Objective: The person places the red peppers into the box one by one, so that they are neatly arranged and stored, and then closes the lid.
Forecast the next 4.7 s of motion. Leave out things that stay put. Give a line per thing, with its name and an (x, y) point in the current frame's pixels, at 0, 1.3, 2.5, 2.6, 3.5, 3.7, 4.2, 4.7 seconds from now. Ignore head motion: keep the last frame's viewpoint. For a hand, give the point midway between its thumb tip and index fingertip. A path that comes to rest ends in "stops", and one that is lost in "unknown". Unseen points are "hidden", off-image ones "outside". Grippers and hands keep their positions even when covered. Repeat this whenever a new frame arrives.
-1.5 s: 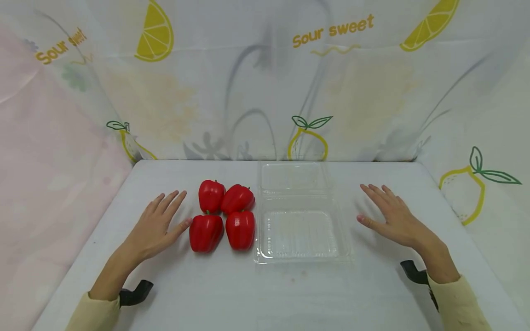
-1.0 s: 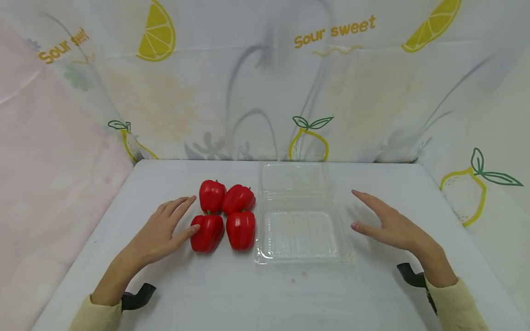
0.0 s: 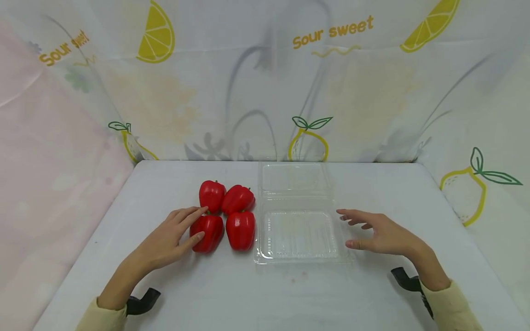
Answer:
left hand: (200, 225) (199, 225) (197, 233) (197, 232) (197, 233) (196, 235) (195, 234) (209, 231)

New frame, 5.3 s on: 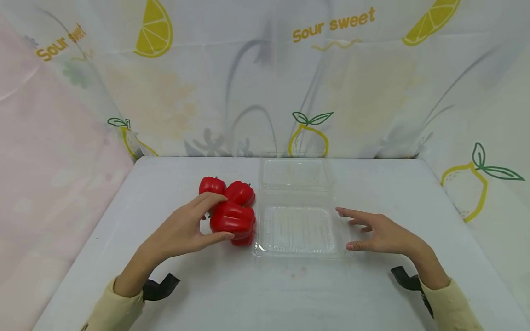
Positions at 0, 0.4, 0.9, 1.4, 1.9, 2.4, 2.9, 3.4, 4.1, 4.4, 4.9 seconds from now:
red bell pepper: (232, 221) (246, 219) (268, 219) (286, 225) (300, 231) (310, 235) (315, 237) (318, 237) stops
left hand: (224, 222) (238, 220) (260, 221) (279, 227) (293, 234) (304, 237) (310, 239) (311, 239) (314, 238) (308, 234) (290, 225)

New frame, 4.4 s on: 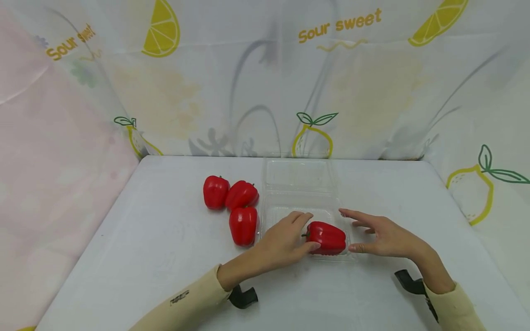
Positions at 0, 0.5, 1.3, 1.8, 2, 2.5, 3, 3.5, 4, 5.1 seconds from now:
red bell pepper: (243, 225) (243, 225) (243, 225) (243, 225) (243, 225) (243, 224) (241, 225) (241, 225) (239, 226) (256, 209)
left hand: (311, 234) (294, 225) (257, 216) (240, 217) (237, 220) (233, 223) (227, 225) (226, 227) (228, 229) (244, 213)

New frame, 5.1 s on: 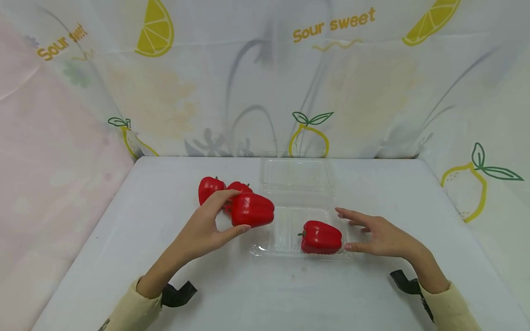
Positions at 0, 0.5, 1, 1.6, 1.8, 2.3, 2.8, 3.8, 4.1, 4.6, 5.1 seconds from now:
red bell pepper: (252, 210) (275, 219) (281, 229) (281, 236) stops
left hand: (240, 214) (263, 223) (270, 232) (272, 239) (271, 239) (262, 227) (234, 205) (209, 197) (206, 196) (201, 195) (201, 194)

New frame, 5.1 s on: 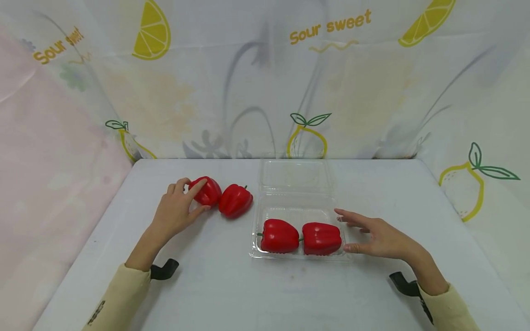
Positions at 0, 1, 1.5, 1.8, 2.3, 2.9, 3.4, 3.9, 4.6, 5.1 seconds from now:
red bell pepper: (205, 191) (207, 190) (205, 192) (202, 195) (202, 197) (223, 196) (249, 198) (276, 200) (298, 202) (311, 205)
left hand: (200, 196) (197, 191) (197, 195) (194, 197) (194, 199) (216, 199) (243, 203) (269, 203) (293, 205) (307, 208)

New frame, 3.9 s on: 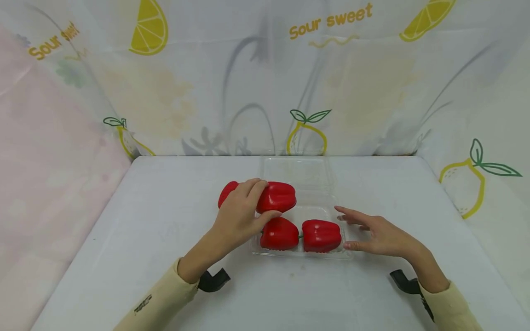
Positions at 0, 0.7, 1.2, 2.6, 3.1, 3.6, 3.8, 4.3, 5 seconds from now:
red bell pepper: (276, 198) (298, 200) (311, 203) (318, 204) stops
left hand: (269, 201) (293, 202) (306, 206) (309, 211) (305, 217) (306, 219) (309, 222) (308, 216) (282, 204)

